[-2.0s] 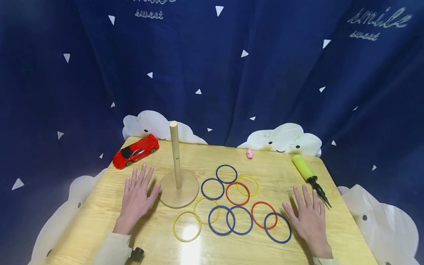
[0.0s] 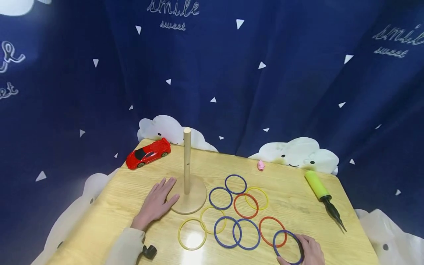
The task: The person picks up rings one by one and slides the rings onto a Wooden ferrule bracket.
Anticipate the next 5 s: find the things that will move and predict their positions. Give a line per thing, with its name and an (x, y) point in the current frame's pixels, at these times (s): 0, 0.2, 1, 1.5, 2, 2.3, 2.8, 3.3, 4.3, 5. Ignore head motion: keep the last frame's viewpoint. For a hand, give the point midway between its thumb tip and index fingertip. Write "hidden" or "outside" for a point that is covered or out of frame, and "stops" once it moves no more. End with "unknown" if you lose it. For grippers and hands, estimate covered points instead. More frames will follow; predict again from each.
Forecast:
blue plastic ring: (288, 247) (289, 246) (284, 232) (274, 207) (261, 183) (253, 164) (234, 138) (210, 129) (190, 153) (190, 187)
right hand: (286, 246) (286, 245) (282, 231) (273, 207) (260, 183) (253, 165) (234, 140) (211, 132) (192, 155) (192, 187)

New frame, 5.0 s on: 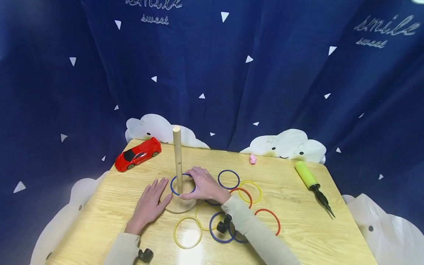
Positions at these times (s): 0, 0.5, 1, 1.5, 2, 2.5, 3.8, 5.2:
red plastic ring: (267, 223) (267, 223) (267, 223) (267, 223) (267, 223) (267, 223) (269, 224) (249, 200)
right hand: (185, 185) (184, 193) (186, 191) (206, 190) (238, 201) (263, 214) (269, 223) (249, 200)

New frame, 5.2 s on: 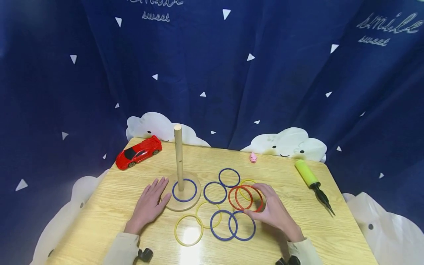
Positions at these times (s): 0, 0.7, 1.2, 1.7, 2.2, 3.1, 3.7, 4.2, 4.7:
red plastic ring: (250, 199) (221, 143) (197, 129) (187, 141) (185, 166) (187, 183) stops
right hand: (250, 198) (223, 144) (200, 130) (190, 141) (187, 167) (190, 183) (206, 183) (226, 193) (246, 215)

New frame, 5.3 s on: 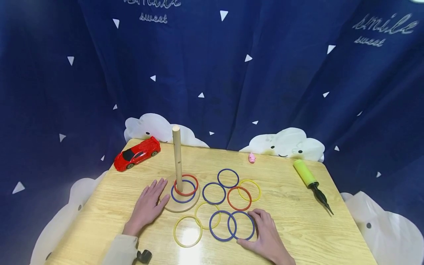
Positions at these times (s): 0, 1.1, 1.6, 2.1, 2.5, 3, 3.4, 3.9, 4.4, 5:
blue plastic ring: (241, 226) (248, 219) (251, 205) (243, 183) (235, 166) (221, 144) (204, 130) (183, 133) (180, 158) (181, 184)
right hand: (244, 227) (251, 220) (254, 206) (247, 184) (239, 167) (226, 146) (210, 132) (189, 134) (185, 158) (184, 183)

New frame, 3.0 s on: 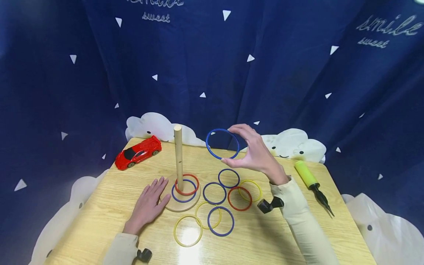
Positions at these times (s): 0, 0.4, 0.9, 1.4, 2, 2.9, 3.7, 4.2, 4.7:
blue plastic ring: (223, 144) (206, 130) (184, 133) (181, 158) (182, 183) (180, 189) stops
right hand: (228, 147) (212, 132) (191, 134) (187, 158) (184, 182) (184, 187) (223, 192) (243, 198) (243, 199)

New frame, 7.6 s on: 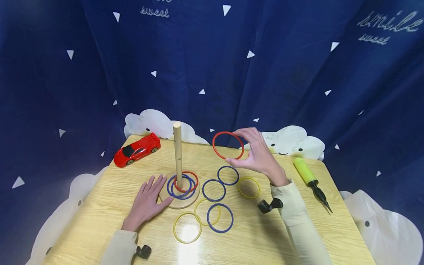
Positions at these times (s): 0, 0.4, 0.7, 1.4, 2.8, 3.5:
red plastic ring: (228, 146) (214, 133) (203, 128) (184, 135) (185, 180) (185, 180)
right hand: (232, 148) (218, 135) (207, 129) (189, 137) (189, 179) (239, 178)

